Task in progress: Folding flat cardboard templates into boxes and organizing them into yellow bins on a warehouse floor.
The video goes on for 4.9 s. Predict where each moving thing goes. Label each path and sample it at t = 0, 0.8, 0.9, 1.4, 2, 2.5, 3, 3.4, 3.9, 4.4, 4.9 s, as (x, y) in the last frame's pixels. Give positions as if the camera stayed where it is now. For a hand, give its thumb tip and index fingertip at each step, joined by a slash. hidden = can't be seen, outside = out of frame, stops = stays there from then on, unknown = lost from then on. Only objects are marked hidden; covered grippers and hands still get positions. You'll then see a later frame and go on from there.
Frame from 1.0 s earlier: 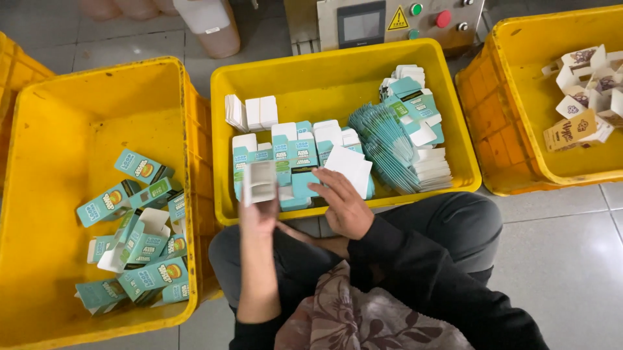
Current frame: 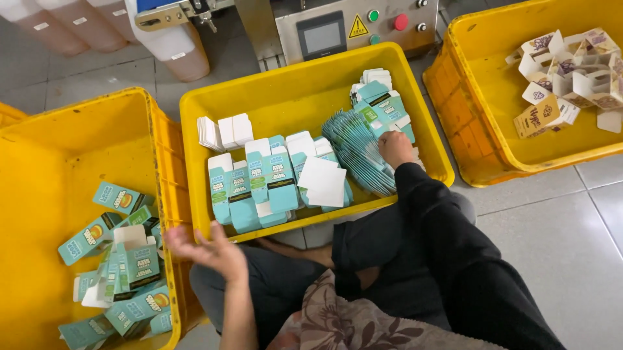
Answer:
teal printed cardboard box: (391, 119) (404, 133) (414, 132) (298, 194) (305, 197) (298, 194) (318, 203) (325, 217) (312, 211) stops
left hand: (214, 217)/(170, 227) (304, 202)/(305, 197) (303, 202)/(303, 197) (309, 208)/(305, 174) (300, 201)/(307, 189) (320, 198)/(279, 178) (315, 196)/(296, 171) (320, 204)/(307, 183) (336, 216)/(291, 175) (333, 223)/(291, 177) (333, 222)/(292, 177)
right hand: (383, 141)/(381, 142) (429, 114)/(426, 115) (438, 105)/(434, 105) (328, 194)/(323, 189) (331, 195)/(324, 199) (324, 202)/(323, 177) (337, 187)/(325, 161) (330, 188)/(328, 182) (322, 192)/(329, 170) (329, 182)/(319, 176) (332, 182)/(321, 178)

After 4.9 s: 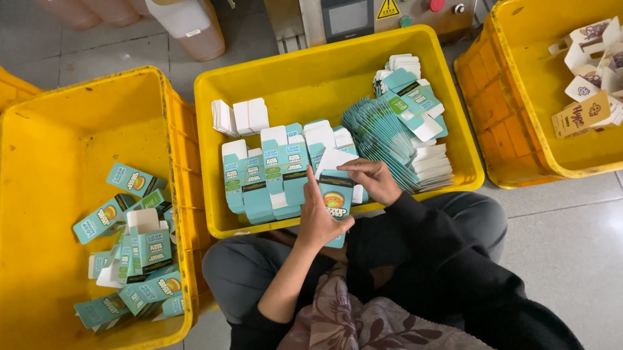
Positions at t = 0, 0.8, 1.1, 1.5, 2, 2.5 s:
teal printed cardboard box: (335, 201) (333, 203) (333, 202) (297, 184) (298, 187) (323, 201)
left hand: (349, 215)/(309, 166) (352, 210)/(312, 165) (353, 210)/(311, 165) (290, 176)/(302, 170) (286, 173)/(308, 172) (342, 205)/(308, 170)
right hand: (350, 174)/(340, 169) (341, 195)/(334, 174) (335, 190)/(325, 173) (430, 141)/(431, 133) (425, 152)/(422, 150) (342, 166)/(336, 155)

